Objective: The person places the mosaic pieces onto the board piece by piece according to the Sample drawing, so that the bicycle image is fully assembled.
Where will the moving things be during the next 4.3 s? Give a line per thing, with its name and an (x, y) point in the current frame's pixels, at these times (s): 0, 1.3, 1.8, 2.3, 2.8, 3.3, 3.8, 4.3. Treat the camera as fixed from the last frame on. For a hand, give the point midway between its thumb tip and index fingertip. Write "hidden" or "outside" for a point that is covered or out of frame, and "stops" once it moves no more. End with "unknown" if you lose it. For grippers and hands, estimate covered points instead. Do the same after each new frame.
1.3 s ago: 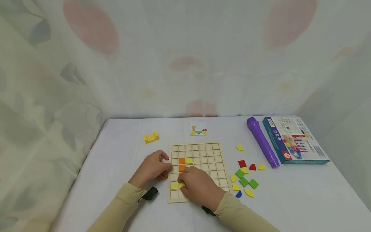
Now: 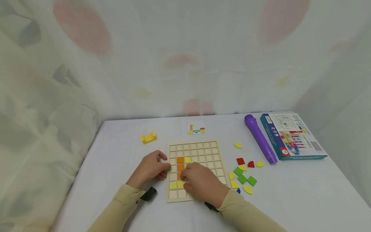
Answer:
yellow quarter-circle tile: (232, 176) (232, 176) (234, 174) (229, 170) (191, 179) (174, 193) stops
right hand: (180, 183) (226, 178) (229, 177) (224, 173) (186, 181) (169, 195) stops

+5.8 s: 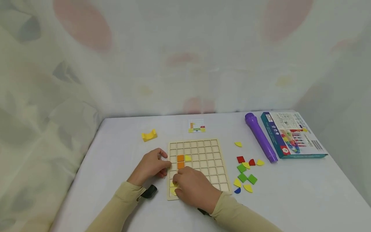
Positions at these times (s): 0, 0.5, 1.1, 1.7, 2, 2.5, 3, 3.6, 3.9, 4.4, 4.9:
yellow quarter-circle tile: (260, 162) (260, 162) (260, 163) (259, 163) (259, 164) (251, 163) (206, 171) (183, 189) stops
right hand: (172, 189) (197, 183) (242, 169) (254, 167) (254, 168) (242, 167) (201, 174) (177, 191) (176, 194) (178, 191) (178, 190)

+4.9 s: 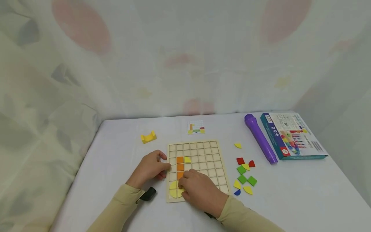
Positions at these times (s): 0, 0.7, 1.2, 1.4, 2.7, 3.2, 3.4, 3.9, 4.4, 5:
green square tile: (252, 181) (252, 181) (252, 181) (252, 181) (248, 176) (214, 171) (204, 173) (190, 182) stops
right hand: (178, 192) (187, 185) (228, 181) (240, 180) (244, 180) (210, 174) (200, 176) (186, 183) stops

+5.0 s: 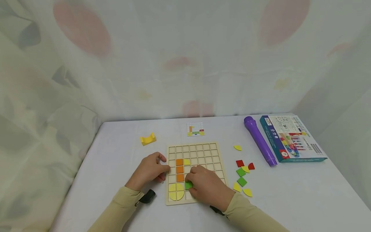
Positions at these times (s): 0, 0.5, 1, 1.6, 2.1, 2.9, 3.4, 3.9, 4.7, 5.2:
green square tile: (242, 182) (242, 182) (242, 182) (242, 181) (242, 181) (243, 181) (231, 179) (204, 180) (198, 184) (197, 185)
right hand: (185, 187) (185, 187) (185, 187) (212, 185) (237, 185) (239, 186) (227, 182) (201, 183) (196, 185) (195, 186)

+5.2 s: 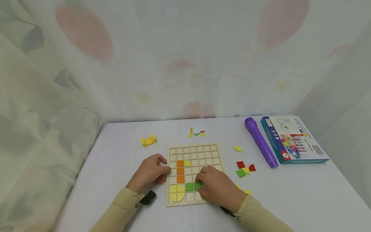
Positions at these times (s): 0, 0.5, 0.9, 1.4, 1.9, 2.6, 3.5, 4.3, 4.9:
green square tile: (241, 173) (241, 173) (241, 173) (241, 173) (242, 172) (241, 173) (219, 177) (207, 185) (206, 185)
right hand: (196, 187) (196, 188) (195, 188) (203, 180) (233, 177) (235, 177) (215, 180) (202, 187) (201, 187)

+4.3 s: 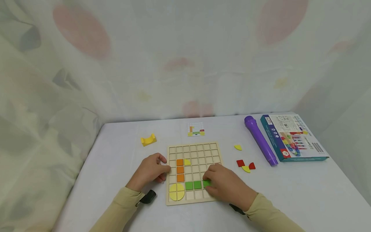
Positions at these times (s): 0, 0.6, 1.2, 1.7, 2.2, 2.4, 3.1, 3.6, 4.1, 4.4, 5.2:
right hand: (201, 186) (201, 186) (201, 185) (201, 186) (200, 185) (201, 185) (213, 176) (239, 169) (245, 169) stops

